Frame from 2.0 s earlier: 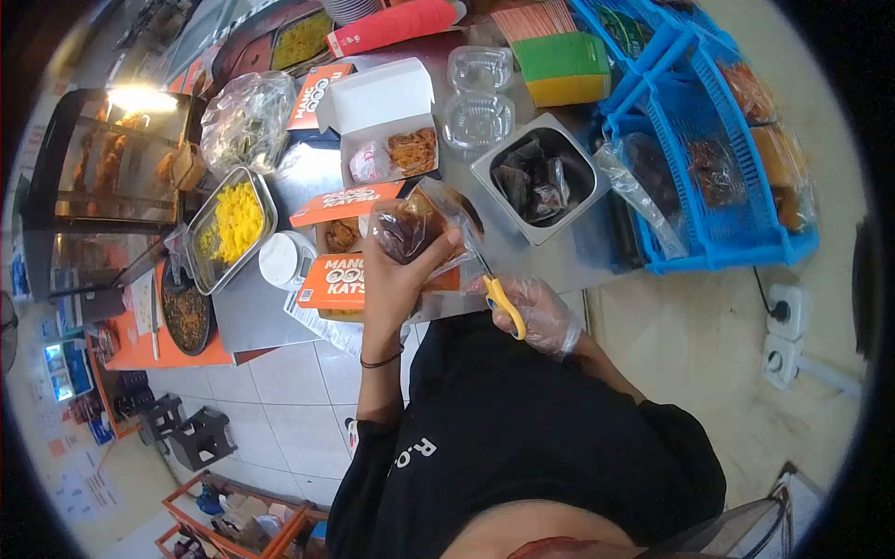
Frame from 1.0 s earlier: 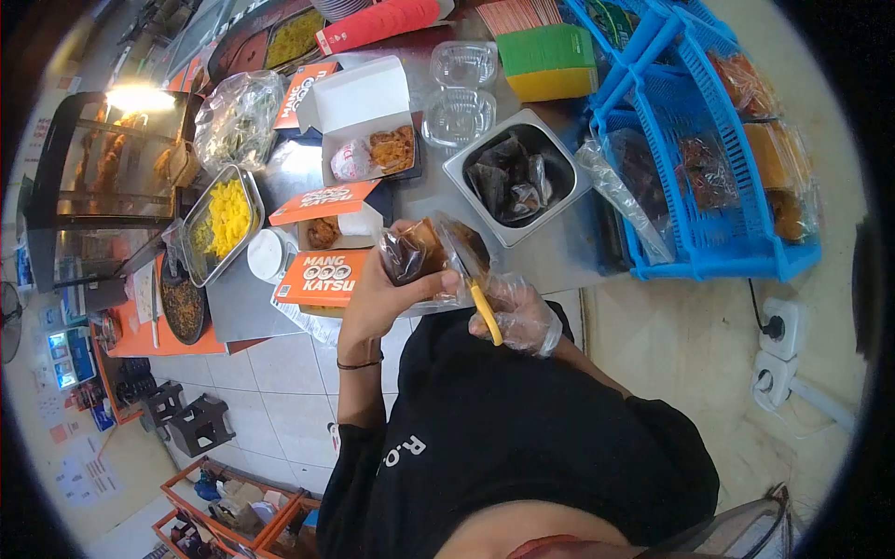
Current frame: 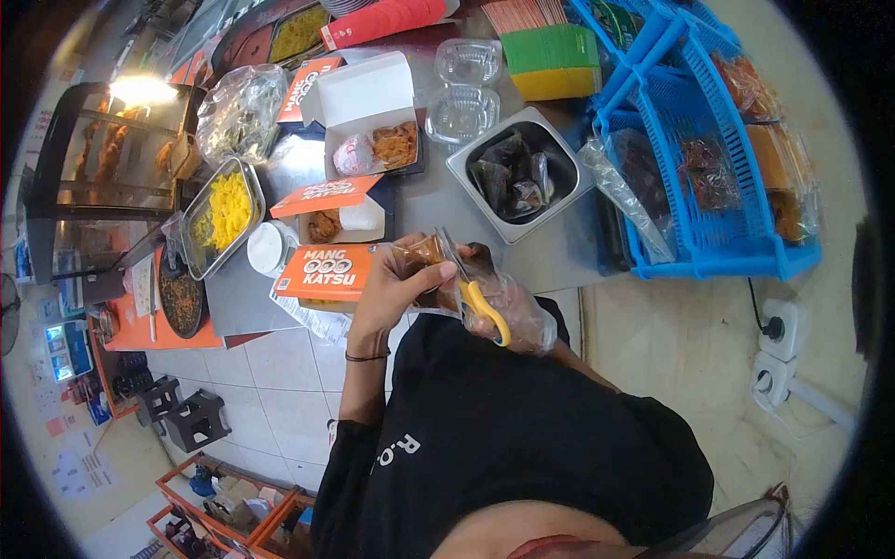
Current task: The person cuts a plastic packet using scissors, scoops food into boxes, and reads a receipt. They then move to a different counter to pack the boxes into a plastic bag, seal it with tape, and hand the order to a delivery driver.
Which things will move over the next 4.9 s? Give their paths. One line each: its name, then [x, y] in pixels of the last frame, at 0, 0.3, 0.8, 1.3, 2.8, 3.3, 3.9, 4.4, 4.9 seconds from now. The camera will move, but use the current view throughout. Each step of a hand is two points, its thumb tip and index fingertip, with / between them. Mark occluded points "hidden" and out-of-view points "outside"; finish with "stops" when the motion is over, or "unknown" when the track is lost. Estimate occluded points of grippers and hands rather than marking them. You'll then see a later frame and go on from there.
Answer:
yellow-handled scissors: [470, 288] [468, 292] [496, 280] [459, 234] [397, 264] stops
clear packet of dark sauce: [435, 263] [434, 270] [453, 259] hidden [453, 261] [453, 261] [453, 261] hidden hidden
white paper receipt: [319, 320] [319, 320] [319, 320] [319, 320] [314, 319] [230, 315] [202, 334] [199, 327] [204, 326]
left hand: [450, 263]/[451, 250] [452, 271]/[456, 253] [463, 246]/[461, 246] [418, 310]/[411, 300] [287, 341]/[282, 323] [210, 355]/[180, 349] [212, 377]/[176, 367] [206, 372]/[164, 363] [208, 373]/[171, 360]
right hand: [464, 321]/[451, 290] [463, 319]/[446, 287] [490, 293]/[491, 278] [468, 247]/[467, 227] [314, 254]/[325, 235] [283, 200]/[295, 173] [333, 143]/[341, 128] [299, 356]/[287, 343] [302, 327]/[278, 303]

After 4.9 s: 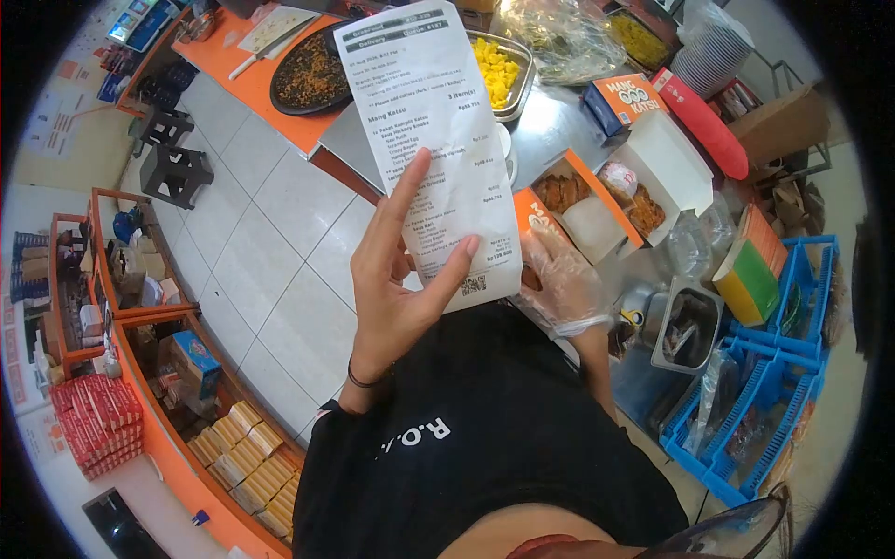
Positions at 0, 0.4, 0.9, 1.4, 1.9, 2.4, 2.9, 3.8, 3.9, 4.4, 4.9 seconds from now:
white paper receipt: [432, 154] [384, 121] [356, 117] [390, 102] [391, 102] [393, 101] [379, 111] [463, 130] [486, 135] [487, 129] [370, 89]
metal measuring scoop: hidden hidden hidden [383, 37] [382, 26] [403, 11] [432, 3] [584, 115] [592, 156] [591, 186] [552, 118]
left hand: [475, 244]/[419, 154] [400, 157]/[369, 97] [349, 96]/[347, 92] [382, 79]/[390, 89] [385, 81]/[389, 89] [385, 81]/[389, 89] [371, 93]/[375, 98] [468, 150]/[467, 147] [497, 154]/[494, 148] [498, 147]/[502, 136] [370, 95]/[365, 64]
right hand: [518, 275]/[529, 235] [500, 177]/[504, 166] [405, 69]/[399, 54] [409, 69]/[405, 59] [402, 59]/[409, 47] [422, 37]/[438, 34] [444, 11]/[454, 17] [556, 147]/[561, 139] [562, 179]/[570, 172] [581, 222]/[588, 198] [565, 175]/[565, 135]

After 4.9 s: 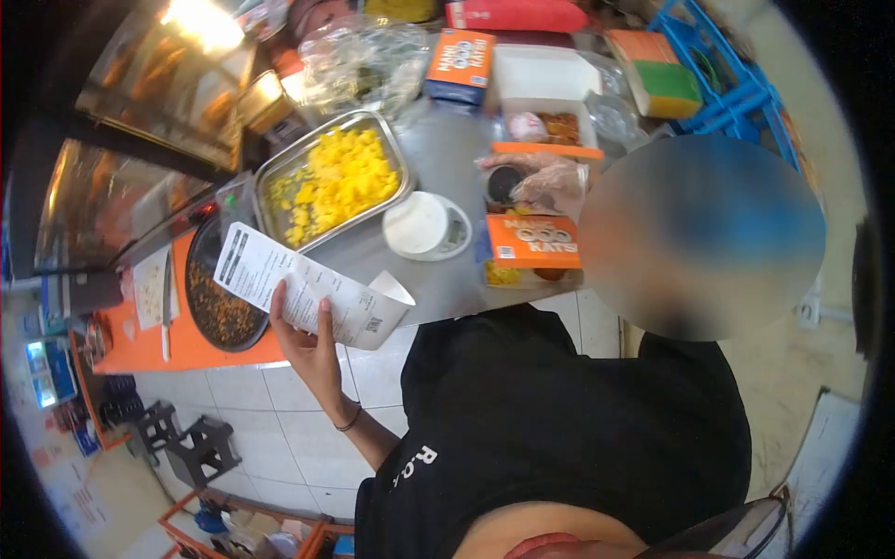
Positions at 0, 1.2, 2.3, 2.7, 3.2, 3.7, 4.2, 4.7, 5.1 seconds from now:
white paper receipt: [310, 288] [200, 272] [554, 155] [593, 85] [628, 110] [559, 107] [378, 242] [270, 407] [195, 360]
metal measuring scoop: [505, 184] [328, 211] stops
yellow-brown sauce packet: hidden hidden hidden hidden [832, 202] [812, 208] [718, 158] [503, 178] [503, 178]
left hand: [325, 299]/[287, 279] [226, 290]/[193, 271] [619, 224]/[516, 132] [644, 175]/[574, 73] [628, 149]/[623, 61] [588, 166]/[537, 96] [389, 264]/[322, 217] [394, 321]/[287, 365] [226, 341]/[190, 356]
right hand: [521, 193]/[483, 160] [371, 27]/[372, 23] [537, 175]/[515, 157] [666, 162]/[647, 146] [766, 147]/[761, 141] [810, 206]/[812, 204] [759, 167]/[743, 142] [292, 297]/[281, 246] [316, 397]/[284, 368]

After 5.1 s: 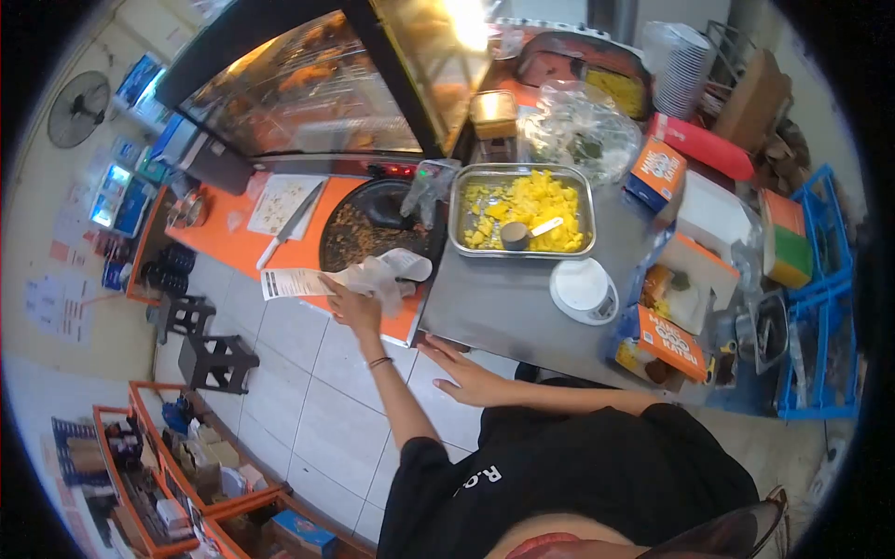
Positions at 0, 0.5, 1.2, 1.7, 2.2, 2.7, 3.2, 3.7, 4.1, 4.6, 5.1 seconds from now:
white paper receipt: [322, 282] [304, 196] [612, 304] [580, 327] [529, 391] [494, 469] outside outside outside outside outside
orange Mang Katsu food box: [663, 347] [663, 347] [657, 347] [631, 361] [597, 386] [565, 451] outside outside outside stops
orange Mang Katsu food box: [685, 286] [685, 286] [678, 287] [677, 285] [677, 285] [565, 496] outside outside outside outside outside
red-orange sauce packet: [694, 366] [694, 366] [694, 366] [685, 364] hidden hidden hidden hidden hidden outside outside
left hand: [363, 286]/[318, 276] [335, 234]/[327, 201] [630, 344]/[620, 333] [589, 373]/[577, 355] [534, 416]/[540, 402] [513, 493]/[513, 473] outside outside outside outside outside
right hand: [433, 379]/[422, 338] [581, 360]/[574, 351] [689, 314]/[694, 316] [694, 360]/[701, 350] [684, 302]/[677, 304] [595, 339]/[590, 337] [551, 443]/[548, 432] outside outside outside [582, 558]/[575, 558]

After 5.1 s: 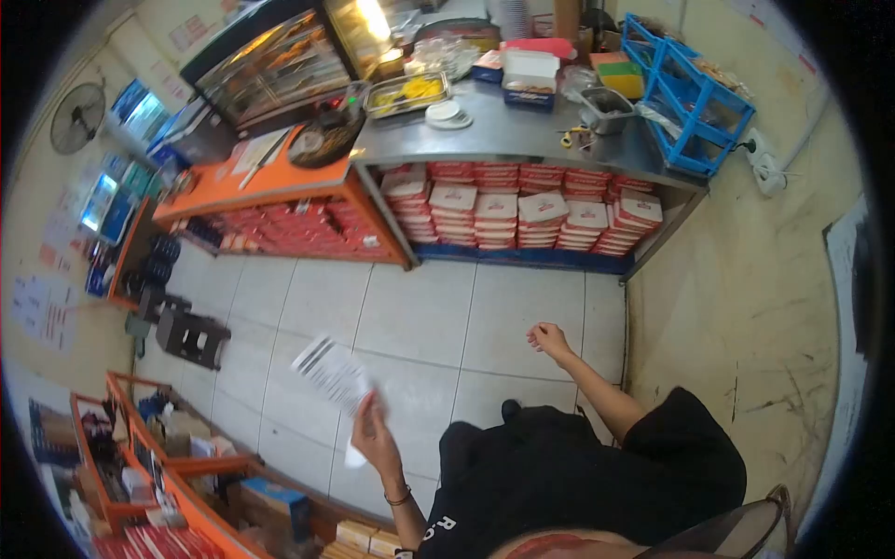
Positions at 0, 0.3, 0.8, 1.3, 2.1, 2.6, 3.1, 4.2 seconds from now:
white paper receipt: [337, 380] [459, 237] [418, 113] [411, 150] outside outside outside outside
orange Mang Katsu food box: [530, 80] [530, 80] [531, 83] [522, 101] [282, 470] outside outside outside
left hand: [375, 404]/[372, 391] [463, 240]/[466, 232] [423, 108]/[424, 107] [417, 136]/[415, 140] outside outside outside outside
right hand: [534, 324]/[529, 331] [536, 180]/[530, 188] [553, 90]/[559, 94] [559, 102]/[562, 103] [270, 433]/[267, 430] outside outside outside

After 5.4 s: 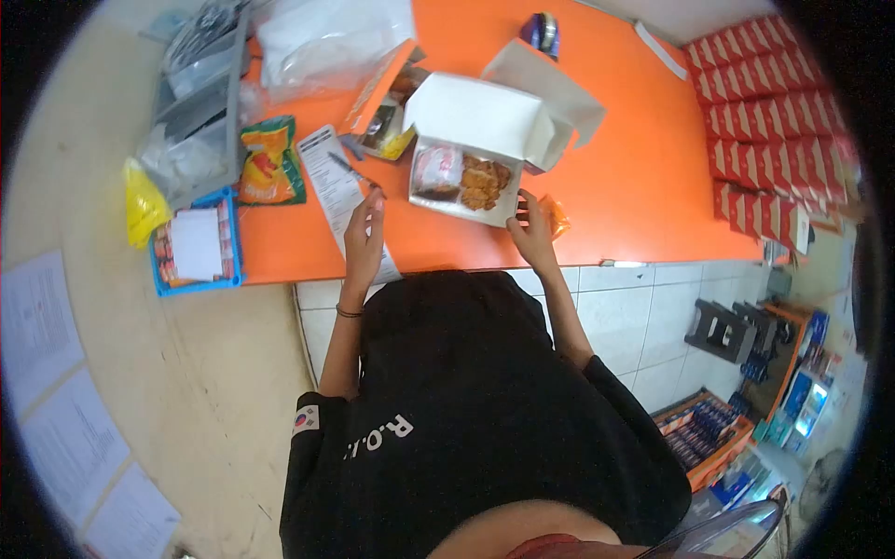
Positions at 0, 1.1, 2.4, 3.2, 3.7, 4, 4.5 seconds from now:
orange Mang Katsu food box: [383, 109] [383, 109] [414, 131] [409, 124] stops
orange Mang Katsu food box: [548, 106] [529, 111] [540, 108] stops
orange Mang Katsu food box: [470, 157] [461, 211] stops
red-orange sauce packet: [554, 217] [554, 217] [554, 217] [554, 217] [567, 211] [473, 113] [414, 123]
left hand: [381, 202]/[377, 189] [439, 135]/[426, 139] [385, 160]/[348, 129] [380, 157]/[364, 143] [325, 244]/[316, 235] [338, 233]/[323, 222] [327, 234]/[314, 220]
right hand: [509, 214]/[518, 187] [586, 120]/[592, 116] [451, 126]/[444, 87] [464, 159]/[449, 147] [553, 201]/[564, 199] [457, 105]/[473, 90] [346, 184]/[342, 167]

